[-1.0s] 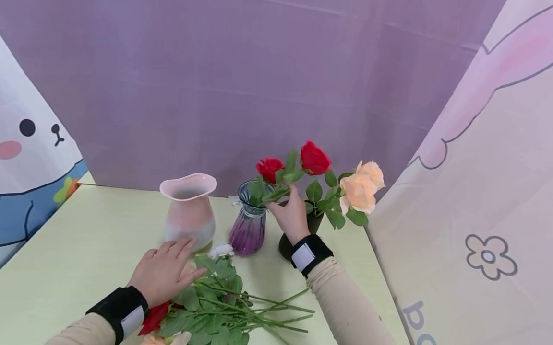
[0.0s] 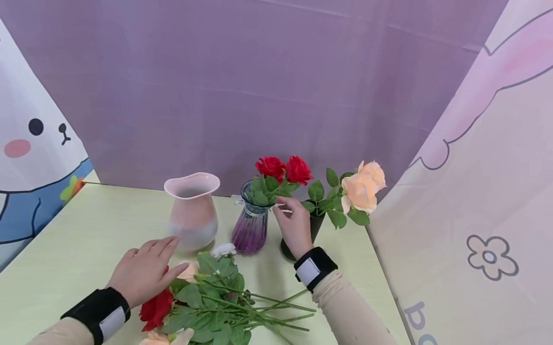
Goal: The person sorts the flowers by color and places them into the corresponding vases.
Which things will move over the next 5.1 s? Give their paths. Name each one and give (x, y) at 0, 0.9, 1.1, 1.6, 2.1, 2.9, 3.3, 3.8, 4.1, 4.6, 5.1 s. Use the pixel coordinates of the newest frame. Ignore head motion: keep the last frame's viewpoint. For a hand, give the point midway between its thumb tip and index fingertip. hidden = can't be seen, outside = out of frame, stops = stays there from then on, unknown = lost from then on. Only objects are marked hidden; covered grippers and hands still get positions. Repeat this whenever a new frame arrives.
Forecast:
large red rose: (159, 298) (159, 298) (159, 298) (159, 298) (159, 298) (154, 275) (159, 263) (180, 233) (186, 227) (194, 223) (213, 211)
ruffled red rose: (155, 313) (155, 313) (155, 313) (155, 313) (155, 313) (155, 313) (155, 313) (155, 313) (163, 295) stops
left hand: (182, 252) (169, 263) (170, 268) (165, 273) (162, 277) (164, 279) (163, 278) (166, 279) (172, 287) (173, 289) (174, 291)
right hand: (275, 203) (245, 244) (239, 252) (225, 274) (220, 293) (218, 291) (222, 282) (230, 272) (233, 269) (243, 263) (247, 260)

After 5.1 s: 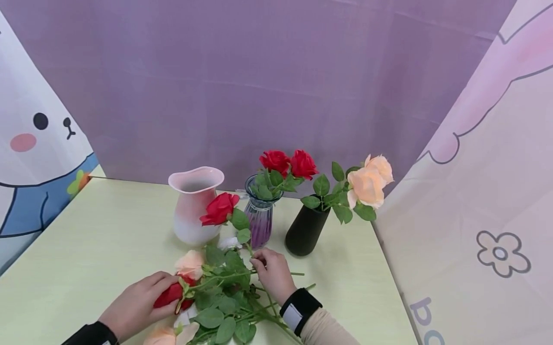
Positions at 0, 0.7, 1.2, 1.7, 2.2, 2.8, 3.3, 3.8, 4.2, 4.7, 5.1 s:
large red rose: (220, 210) (236, 198) (245, 184) (261, 174) (292, 156) (327, 138) (366, 121) (338, 133) (303, 162) (300, 179) (293, 171)
left hand: (180, 287) (178, 287) (182, 279) (187, 268) (194, 255) (200, 247) (215, 242) (221, 247) (217, 251) (215, 254) (213, 255)
right hand: (253, 255) (261, 248) (265, 238) (271, 229) (283, 210) (293, 193) (308, 178) (298, 181) (282, 191) (276, 198) (274, 198)

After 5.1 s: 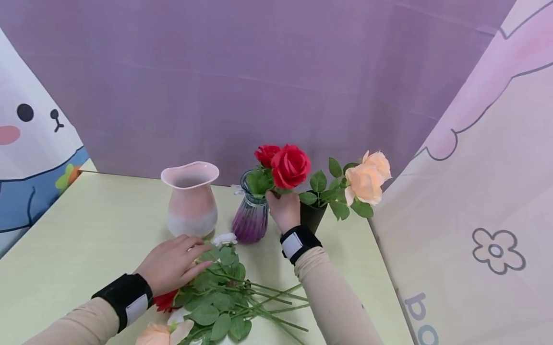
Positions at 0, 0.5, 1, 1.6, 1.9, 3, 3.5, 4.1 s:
ruffled red rose: (165, 301) (165, 301) (165, 301) (165, 301) (165, 301) (165, 301) (172, 278) (174, 270)
left hand: (208, 252) (203, 252) (190, 249) (161, 257) (154, 262) (158, 276) (160, 280) (157, 281)
right hand: (271, 195) (268, 190) (273, 206) (260, 221) (246, 237) (222, 282) (221, 288) (219, 283)

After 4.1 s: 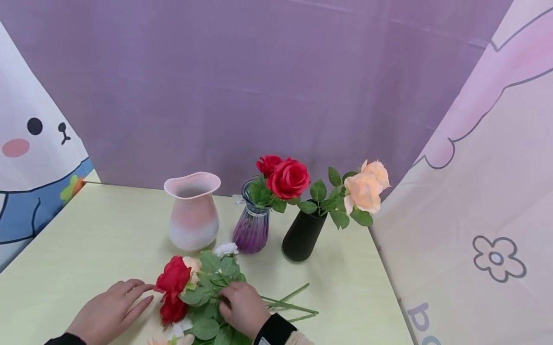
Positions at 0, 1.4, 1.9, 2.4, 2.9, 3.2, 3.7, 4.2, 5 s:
ruffled red rose: (175, 276) (248, 222) (283, 216) (306, 200) (347, 193) (366, 191) (339, 190) (324, 189) (294, 196)
left hand: (159, 290) (164, 277) (166, 269) (169, 262) (179, 256) (187, 256) (195, 262) (196, 267) (193, 272)
right hand: (220, 292) (243, 250) (256, 234) (266, 210) (282, 195) (297, 191) unknown

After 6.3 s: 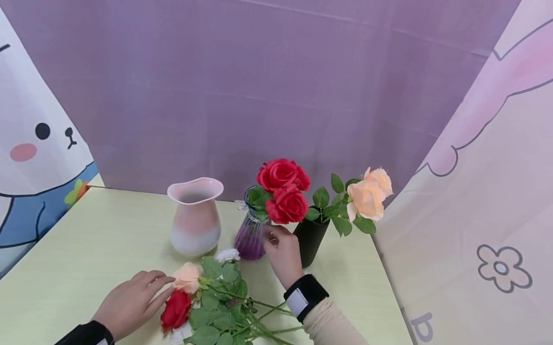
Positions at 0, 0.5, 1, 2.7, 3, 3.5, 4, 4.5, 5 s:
peach rose: (188, 278) (188, 278) (188, 278) hidden (187, 275) (198, 260) (207, 249) (241, 226) (282, 203)
left hand: (178, 282) (177, 290) (178, 294) (177, 296) (176, 295) (177, 293) (181, 287) (179, 284) (182, 275)
right hand: (262, 230) (253, 247) (244, 267) unknown

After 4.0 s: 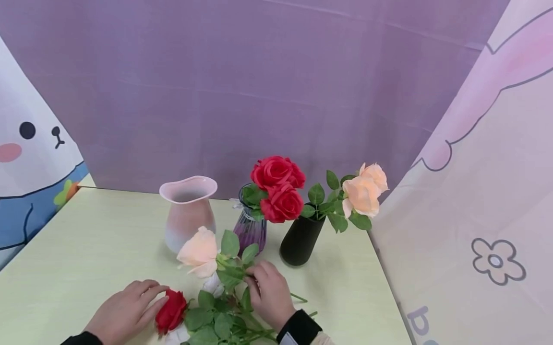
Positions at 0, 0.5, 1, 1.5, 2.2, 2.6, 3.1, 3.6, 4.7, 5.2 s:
peach rose: (200, 252) (234, 228) (278, 204) (330, 177) (412, 150) (401, 156) (346, 177) hidden (334, 184) (334, 185)
left hand: (173, 292) (172, 286) (176, 278) (181, 265) (194, 257) (196, 259) (193, 267) (192, 272) (187, 275) (177, 281)
right hand: (247, 272) (264, 257) (285, 241) (308, 223) (344, 200) (343, 202) (323, 210) unknown

